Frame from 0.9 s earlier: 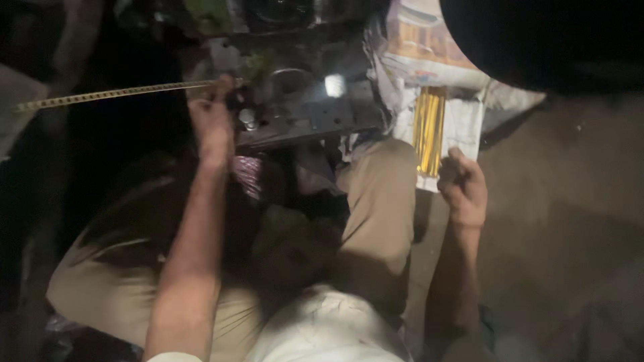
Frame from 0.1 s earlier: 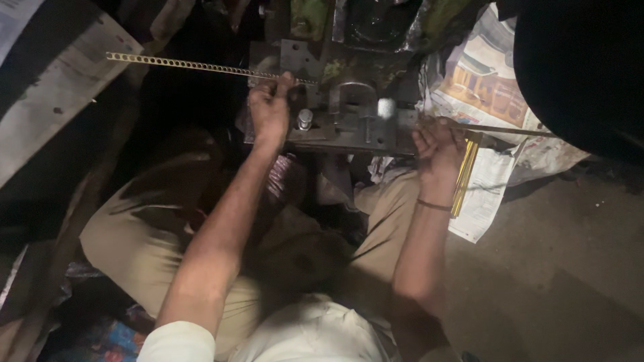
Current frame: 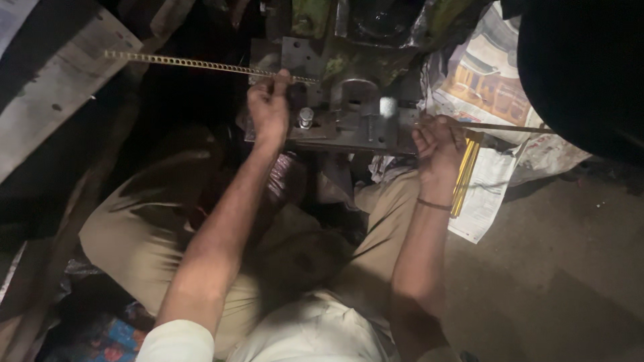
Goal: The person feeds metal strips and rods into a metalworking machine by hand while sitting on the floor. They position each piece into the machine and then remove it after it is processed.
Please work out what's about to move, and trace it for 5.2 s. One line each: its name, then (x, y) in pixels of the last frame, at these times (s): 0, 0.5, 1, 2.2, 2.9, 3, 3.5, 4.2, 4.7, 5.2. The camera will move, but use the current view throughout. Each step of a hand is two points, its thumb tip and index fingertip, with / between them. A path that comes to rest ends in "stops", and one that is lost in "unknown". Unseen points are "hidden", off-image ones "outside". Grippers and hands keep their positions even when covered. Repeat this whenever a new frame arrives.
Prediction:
perforated brass strip: (211, 65) (212, 67) (176, 70) hidden hidden hidden hidden hidden hidden hidden
plain flat brass strip: (491, 127) (492, 129) (489, 130) (444, 196) (456, 138) (455, 137) (437, 81) (446, 87) stops
left hand: (284, 72)/(291, 82) (287, 74)/(292, 82) (250, 71)/(260, 83) (316, 216)/(318, 213) (300, 207)/(302, 216) (301, 207)/(302, 215) (302, 225)/(306, 221) (314, 225)/(317, 221) stops
right hand: (440, 120)/(442, 118) (443, 119)/(444, 119) (443, 121)/(443, 119) (384, 199)/(378, 194) (422, 116)/(415, 113) (419, 115)/(411, 112) (412, 78)/(407, 79) (416, 83)/(409, 81) (415, 84)/(410, 84) (421, 84)/(412, 85)

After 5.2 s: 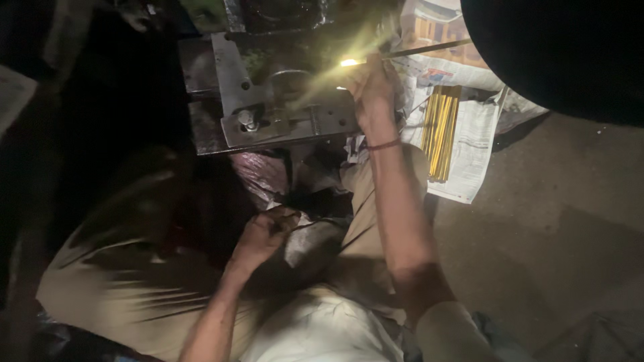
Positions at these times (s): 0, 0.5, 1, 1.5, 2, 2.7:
plain flat brass strip: (406, 52) (411, 51) (412, 50) (421, 48) (431, 49) (436, 47)
left hand: (293, 221)/(295, 215) (296, 221)/(299, 213) (296, 221)/(298, 213) (298, 221)/(300, 214) (302, 225)/(304, 216) (310, 227)/(311, 216)
right hand: (375, 51)/(367, 53) (372, 50)/(366, 55) (378, 48)/(367, 55) (393, 47)/(384, 48) (394, 45)/(382, 52) (404, 46)/(393, 51)

